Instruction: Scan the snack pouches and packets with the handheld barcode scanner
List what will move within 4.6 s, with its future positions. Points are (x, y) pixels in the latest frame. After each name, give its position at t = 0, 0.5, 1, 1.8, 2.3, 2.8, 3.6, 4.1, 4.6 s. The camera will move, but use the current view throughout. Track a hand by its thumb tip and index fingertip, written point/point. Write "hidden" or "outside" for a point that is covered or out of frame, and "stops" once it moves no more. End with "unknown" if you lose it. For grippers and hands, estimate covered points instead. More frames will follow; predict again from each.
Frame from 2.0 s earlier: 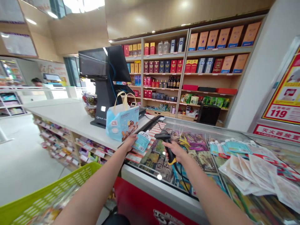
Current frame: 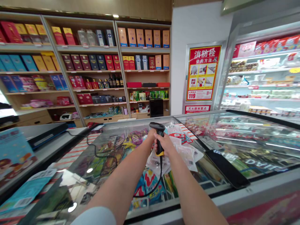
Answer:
black and yellow barcode scanner: (159, 134) (153, 141) (150, 145) (132, 148) (83, 168) (84, 171) (129, 145) (164, 131) (168, 131)
blue spouted snack pouch: hidden (130, 133) (131, 134) (112, 140) (46, 180) (45, 177) (43, 172) stops
right hand: (152, 133)/(157, 135) (146, 141)/(152, 143) (142, 148)/(148, 149) (124, 149)/(130, 151) (69, 172)/(82, 170) (73, 175)/(84, 173) (121, 147)/(128, 147) (157, 131)/(162, 132) (161, 131)/(165, 133)

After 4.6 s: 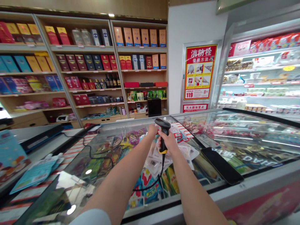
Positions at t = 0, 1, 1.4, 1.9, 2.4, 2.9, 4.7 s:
black and yellow barcode scanner: (164, 131) (147, 147) (147, 148) (140, 147) (86, 163) (65, 173) (151, 141)
red and white spouted snack pouch: hidden (124, 137) (126, 136) (114, 138) (59, 158) (50, 168) (56, 172)
right hand: (157, 131)/(161, 133) (140, 150)/(147, 152) (141, 151)/(147, 151) (132, 149)/(140, 150) (73, 167)/(84, 166) (51, 180)/(60, 179) (143, 141)/(148, 143)

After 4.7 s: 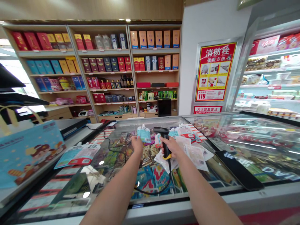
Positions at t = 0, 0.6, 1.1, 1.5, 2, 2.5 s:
black and yellow barcode scanner: (165, 137) (162, 141) (162, 141) (161, 142) (127, 145) (94, 156)
blue spouted snack pouch: (144, 134) (145, 131) (144, 131) (144, 131) (111, 136) (77, 153)
left hand: (138, 135)/(138, 134) (141, 134)/(140, 130) (141, 134)/(139, 131) (140, 134)/(138, 131) (107, 140)/(107, 136) (71, 155)/(72, 151)
right hand: (158, 137)/(162, 139) (156, 141)/(160, 144) (157, 143)/(160, 145) (155, 143)/(159, 145) (121, 148)/(125, 149) (85, 160)/(92, 159)

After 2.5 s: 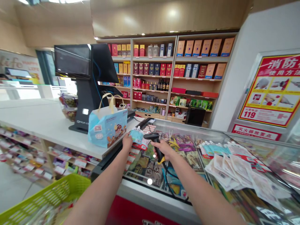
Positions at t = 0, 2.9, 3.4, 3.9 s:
black and yellow barcode scanner: (155, 142) (215, 148) (211, 148) (175, 141)
blue spouted snack pouch: hidden (188, 132) (189, 134) (158, 132)
left hand: (132, 136)/(132, 133) (183, 135)/(182, 134) (183, 135)/(182, 135) (153, 132)/(153, 133)
right hand: (150, 143)/(153, 144) (208, 148)/(213, 152) (204, 146)/(207, 149) (169, 141)/(173, 143)

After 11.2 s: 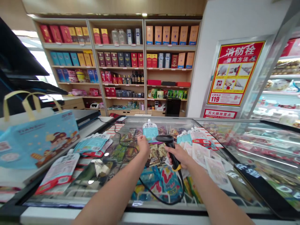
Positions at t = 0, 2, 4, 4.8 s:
black and yellow barcode scanner: (169, 144) (103, 159) (190, 130) (182, 132)
blue spouted snack pouch: (150, 131) (90, 152) (80, 169) (80, 169)
red and white spouted snack pouch: hidden hidden (173, 133) (165, 137)
left hand: (145, 135)/(144, 136) (71, 159)/(69, 157) (170, 140)/(167, 135) (164, 143)/(159, 138)
right hand: (163, 147)/(168, 148) (94, 163)/(101, 163) (183, 128)/(186, 130) (176, 132)/(179, 134)

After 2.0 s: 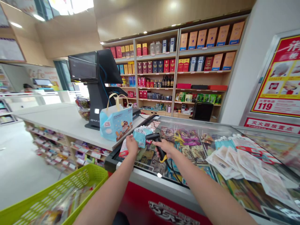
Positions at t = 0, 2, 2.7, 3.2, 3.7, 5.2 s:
black and yellow barcode scanner: (157, 142) (235, 131) (225, 133) (215, 138) (210, 141) (183, 138)
blue spouted snack pouch: (140, 137) (134, 147) stops
red and white spouted snack pouch: hidden (210, 134) (201, 137) (186, 129) (185, 129) (151, 134)
left hand: (133, 138)/(133, 137) (206, 140)/(203, 135) (200, 142)/(194, 137) (184, 131)/(183, 129) (181, 130)/(181, 128) (148, 133)/(148, 129)
right hand: (151, 143)/(155, 144) (228, 128)/(230, 132) (218, 132)/(221, 135) (209, 137)/(213, 140) (205, 142)/(209, 145) (178, 139)/(183, 141)

